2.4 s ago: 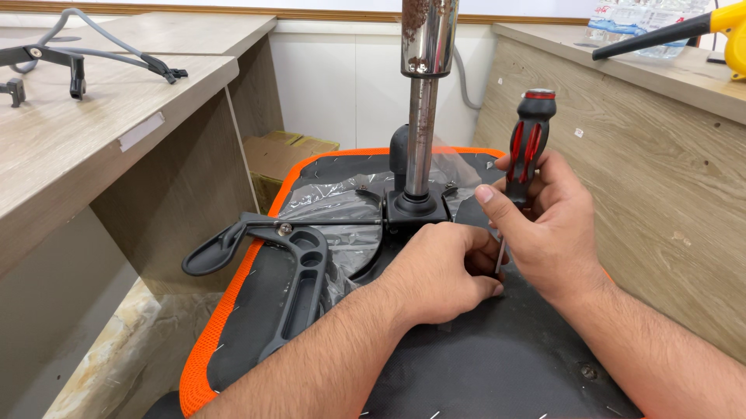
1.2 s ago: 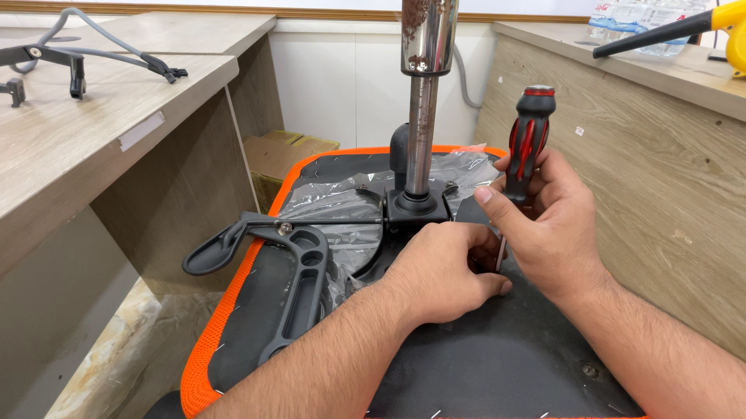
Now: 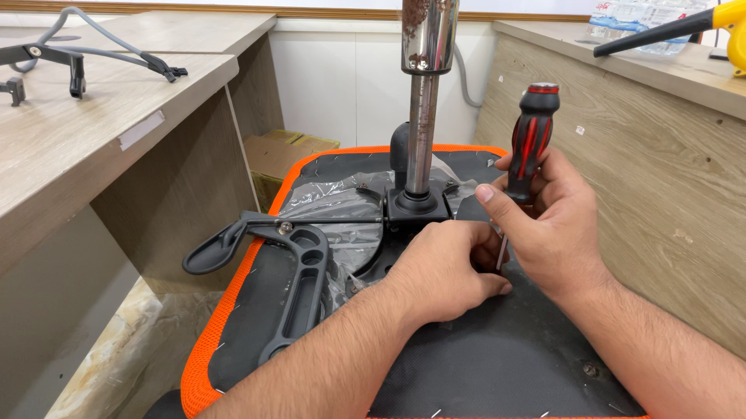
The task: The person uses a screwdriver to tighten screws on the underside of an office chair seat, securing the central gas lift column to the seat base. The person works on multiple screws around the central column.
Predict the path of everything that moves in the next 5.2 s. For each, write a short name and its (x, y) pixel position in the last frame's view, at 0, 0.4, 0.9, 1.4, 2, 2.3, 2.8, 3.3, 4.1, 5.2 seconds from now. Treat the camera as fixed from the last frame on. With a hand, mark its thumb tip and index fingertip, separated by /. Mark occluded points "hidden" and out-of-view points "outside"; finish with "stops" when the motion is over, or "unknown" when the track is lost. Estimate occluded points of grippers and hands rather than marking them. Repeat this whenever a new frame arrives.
left hand: (505, 293)/(497, 270) (496, 293)/(496, 267) (500, 278)/(486, 268) (507, 271)/(499, 260) (508, 266)/(509, 257) (514, 264)/(508, 256) (503, 275)/(489, 266) (503, 277)/(490, 265) (501, 293)/(497, 269) (502, 291)/(496, 270)
right hand: (484, 192)/(503, 168) (499, 177)/(524, 150) (489, 186)/(512, 163) (488, 185)/(507, 166) (516, 166)/(516, 158) (497, 176)/(511, 161) (490, 184)/(504, 163) (486, 183)/(506, 162) (519, 169)/(499, 161) (524, 159)/(504, 157)

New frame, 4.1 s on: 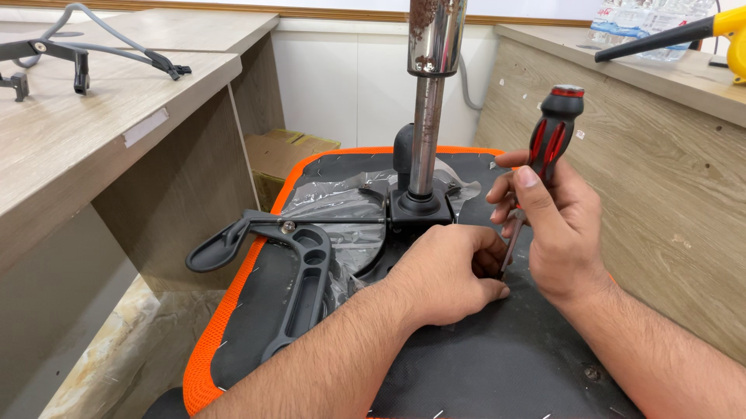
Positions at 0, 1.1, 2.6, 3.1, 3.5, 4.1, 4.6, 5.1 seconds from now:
red and black screwdriver: (537, 172) (533, 168) (537, 170) (518, 168) (513, 168) (521, 167) (513, 169) (533, 171)
left hand: (503, 296)/(500, 272) (505, 294)/(498, 273) (504, 291)/(491, 273) (507, 279)/(491, 272) (512, 275)/(489, 273) (514, 276)/(500, 268) (503, 279)/(489, 270) (512, 275)/(508, 264)
right hand: (524, 172)/(503, 164) (529, 163)/(509, 160) (500, 187)/(510, 168) (492, 189)/(502, 181) (499, 190)/(503, 180) (510, 176)/(509, 171) (487, 191)/(504, 175) (511, 174)/(508, 178)

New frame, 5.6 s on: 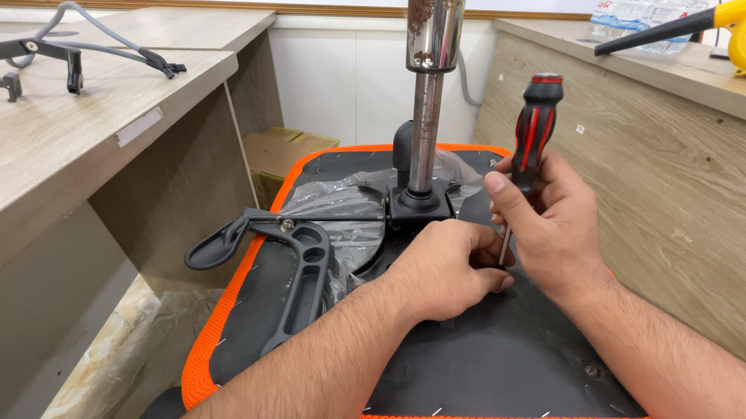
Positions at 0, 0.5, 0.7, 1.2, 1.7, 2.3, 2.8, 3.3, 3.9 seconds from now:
red and black screwdriver: (526, 163) (566, 154) (627, 104) (562, 169) (546, 165) (662, 161) (635, 159) (595, 146) (580, 143)
left hand: (515, 286)/(506, 271) (504, 291)/(502, 265) (508, 287)/(498, 261) (517, 290)/(490, 280) (514, 295)/(486, 280) (507, 295)/(482, 281) (512, 286)/(487, 277) (501, 286)/(496, 278) (505, 284)/(498, 273)
right hand: (494, 180)/(501, 171) (551, 144)/(539, 140) (643, 98)/(589, 106) (577, 137)/(545, 170) (546, 142)/(539, 158) (718, 133)/(665, 155) (696, 139)/(630, 156) (585, 121)/(597, 128) (618, 48)/(586, 93)

